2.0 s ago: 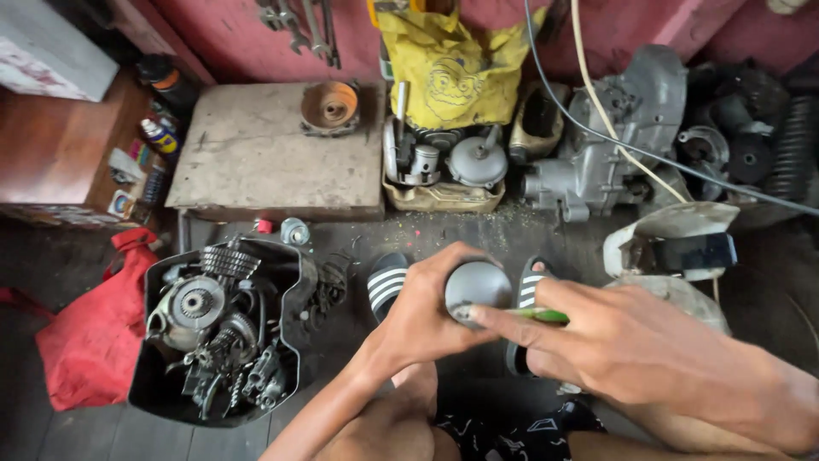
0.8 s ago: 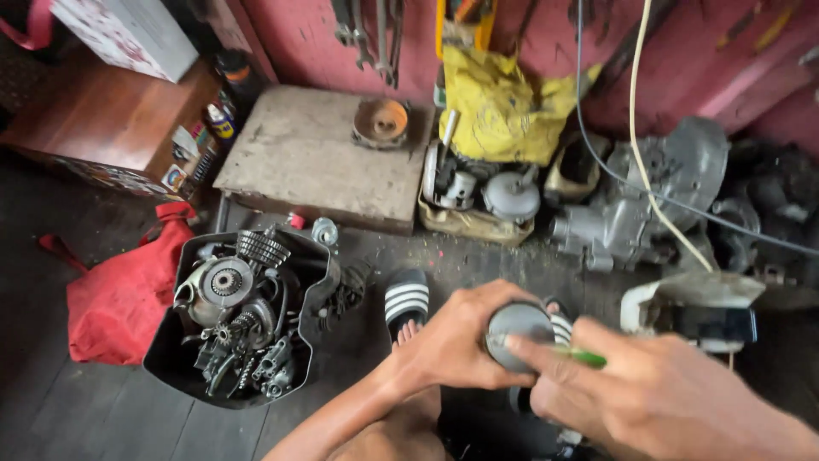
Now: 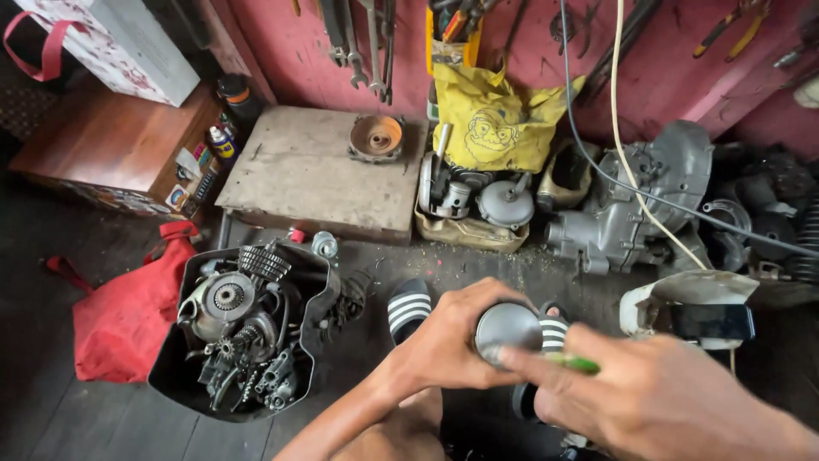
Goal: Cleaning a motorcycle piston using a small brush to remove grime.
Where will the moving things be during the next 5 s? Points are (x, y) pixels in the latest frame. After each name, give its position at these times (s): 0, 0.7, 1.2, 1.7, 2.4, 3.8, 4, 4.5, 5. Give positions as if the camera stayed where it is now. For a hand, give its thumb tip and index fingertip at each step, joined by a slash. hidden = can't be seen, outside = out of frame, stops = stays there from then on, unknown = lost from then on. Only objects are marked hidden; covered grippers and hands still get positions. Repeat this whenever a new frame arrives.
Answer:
grey metal piston: (508, 334) (514, 345) (508, 337) (514, 335) (528, 284) (517, 319) (520, 324) (520, 336) (524, 338)
small green-handled brush: (554, 359) (573, 327) (579, 362) (590, 339) (614, 279) (573, 347) (564, 359) (585, 331) (578, 366)
left hand: (524, 369)/(526, 312) (522, 382)/(532, 324) (518, 378)/(531, 314) (531, 375)/(542, 312) (521, 323)/(552, 257) (519, 347)/(541, 294) (522, 353)/(542, 300) (524, 352)/(541, 300) (522, 363)/(548, 308)
right hand: (550, 409)/(511, 361) (591, 366)/(528, 308) (579, 409)/(531, 358) (571, 406)/(531, 333) (642, 303)/(550, 262) (537, 396)/(510, 327) (542, 409)/(518, 351) (623, 346)/(520, 345) (549, 418)/(522, 347)

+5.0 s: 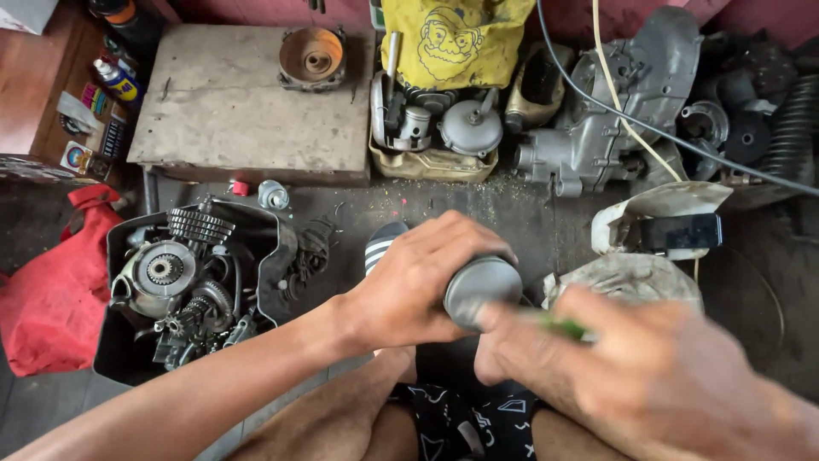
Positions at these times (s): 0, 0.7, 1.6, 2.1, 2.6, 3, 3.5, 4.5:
grey metal piston: (482, 292) (482, 293) (486, 286) (486, 281) (498, 274) (494, 253) (499, 284) (489, 276)
small green-handled brush: (540, 320) (533, 316) (553, 310) (535, 313) (539, 315) (561, 287) (568, 308) (531, 311)
left hand: (483, 317)/(506, 258) (482, 314)/(508, 260) (493, 311)/(514, 254) (485, 306)/(512, 250) (497, 308)/(521, 245) (502, 292)/(516, 221) (502, 310)/(531, 252) (489, 299)/(515, 243)
right hand: (512, 377)/(479, 308) (538, 366)/(476, 308) (513, 369)/(494, 306) (525, 354)/(476, 300) (515, 346)/(502, 334) (590, 317)/(485, 354) (517, 350)/(509, 342) (524, 355)/(478, 303)

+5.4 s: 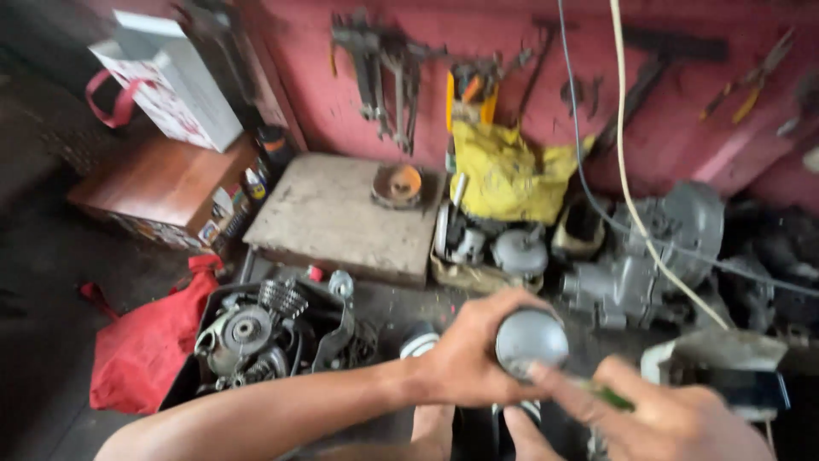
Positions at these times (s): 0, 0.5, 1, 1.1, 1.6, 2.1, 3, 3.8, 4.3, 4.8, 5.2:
small green-handled brush: (590, 388) (575, 373) (591, 378) (616, 343) (602, 370) (580, 382) (597, 350) (580, 369) (588, 361) (600, 354) (573, 377)
left hand: (545, 381)/(552, 321) (546, 376)/(564, 318) (555, 369)/(569, 323) (555, 367)/(561, 308) (546, 385)/(560, 325) (549, 392)/(557, 332) (531, 371)/(541, 310) (531, 383)/(538, 319) (528, 381)/(536, 319) (531, 375)/(543, 310) (548, 383)/(553, 327)
right hand: (553, 430)/(531, 365) (596, 380)/(529, 365) (600, 414)/(536, 365) (608, 389)/(569, 316) (561, 428)/(555, 354) (547, 429)/(534, 365) (568, 406)/(553, 317) (606, 397)/(532, 347) (621, 406)/(543, 340) (540, 423)/(548, 327) (535, 438)/(529, 366)

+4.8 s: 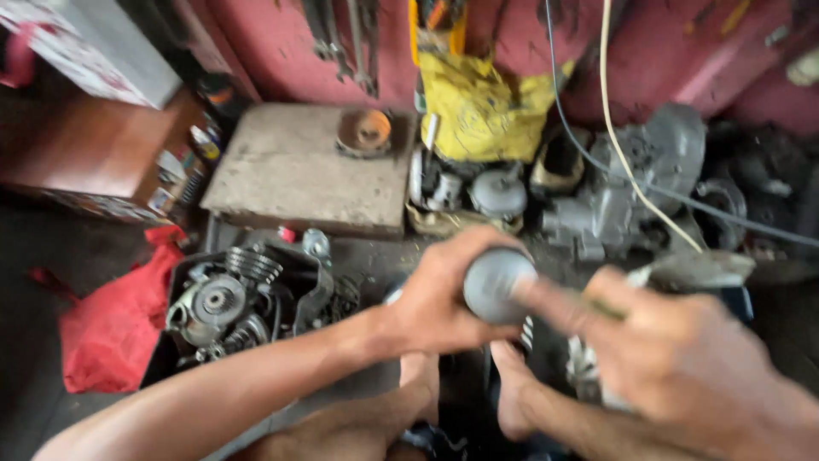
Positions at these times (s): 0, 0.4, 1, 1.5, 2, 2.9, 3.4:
grey metal piston: (499, 284) (507, 302) (503, 318) (505, 316) (506, 311) (504, 279) (497, 290)
small green-handled brush: (584, 302) (554, 329) (579, 328) (565, 333) (544, 341) (585, 316) (560, 318)
left hand: (509, 326)/(521, 256) (527, 334)/(532, 274) (509, 342)/(534, 286) (512, 338)/(531, 287) (501, 323)/(528, 277) (515, 309)/(525, 248) (513, 310)/(521, 261)
right hand: (517, 378)/(526, 276) (512, 395)/(505, 320) (518, 390)/(518, 305) (525, 383)/(516, 354) (525, 381)/(508, 362) (516, 386)/(529, 280) (577, 344)/(496, 334)

